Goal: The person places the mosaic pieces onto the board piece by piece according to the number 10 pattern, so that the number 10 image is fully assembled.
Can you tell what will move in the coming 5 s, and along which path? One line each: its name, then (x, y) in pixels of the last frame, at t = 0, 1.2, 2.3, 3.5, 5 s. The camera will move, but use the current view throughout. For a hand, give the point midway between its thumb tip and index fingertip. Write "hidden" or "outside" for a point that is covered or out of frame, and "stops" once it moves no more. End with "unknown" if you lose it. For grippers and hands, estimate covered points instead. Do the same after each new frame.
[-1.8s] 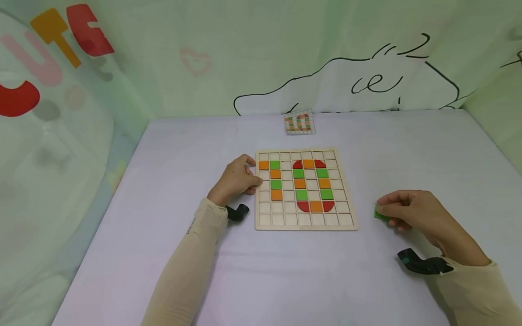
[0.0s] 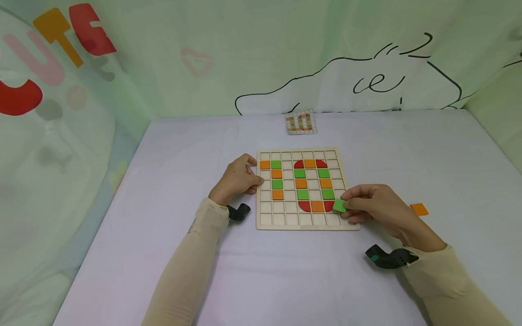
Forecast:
green square tile: (339, 206) (290, 201) (279, 206) stops
orange square tile: (406, 223) (406, 223) (406, 223) hidden (368, 217)
right hand: (353, 202) (304, 197) (293, 202) (393, 210) (379, 213)

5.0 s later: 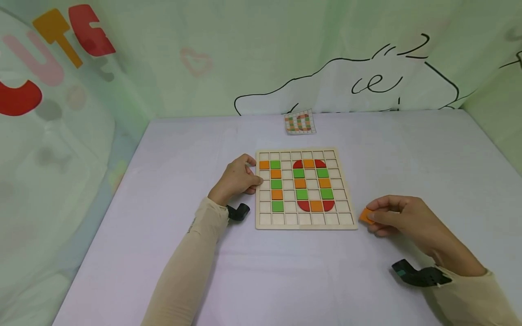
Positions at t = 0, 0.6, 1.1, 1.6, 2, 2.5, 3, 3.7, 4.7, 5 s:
orange square tile: (367, 216) (332, 209) (306, 205) (296, 203) (292, 204) stops
right hand: (377, 212) (343, 206) (319, 202) (308, 200) (305, 201) (303, 202) (303, 202) (311, 201) (433, 198) (425, 207)

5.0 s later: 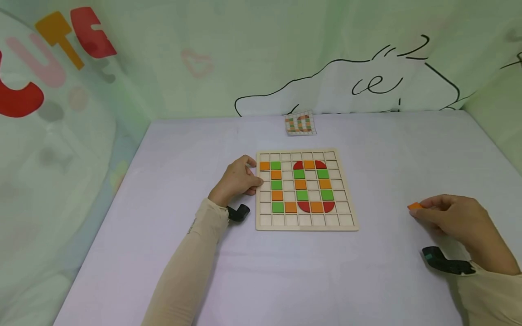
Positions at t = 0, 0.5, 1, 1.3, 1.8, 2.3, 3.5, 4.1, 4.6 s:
orange square tile: (416, 207) (402, 205) (373, 199) (350, 198) (319, 197) (293, 197) (269, 205) (266, 206) (265, 208)
right hand: (425, 208) (415, 205) (384, 198) (363, 195) (333, 194) (307, 194) (282, 201) stops

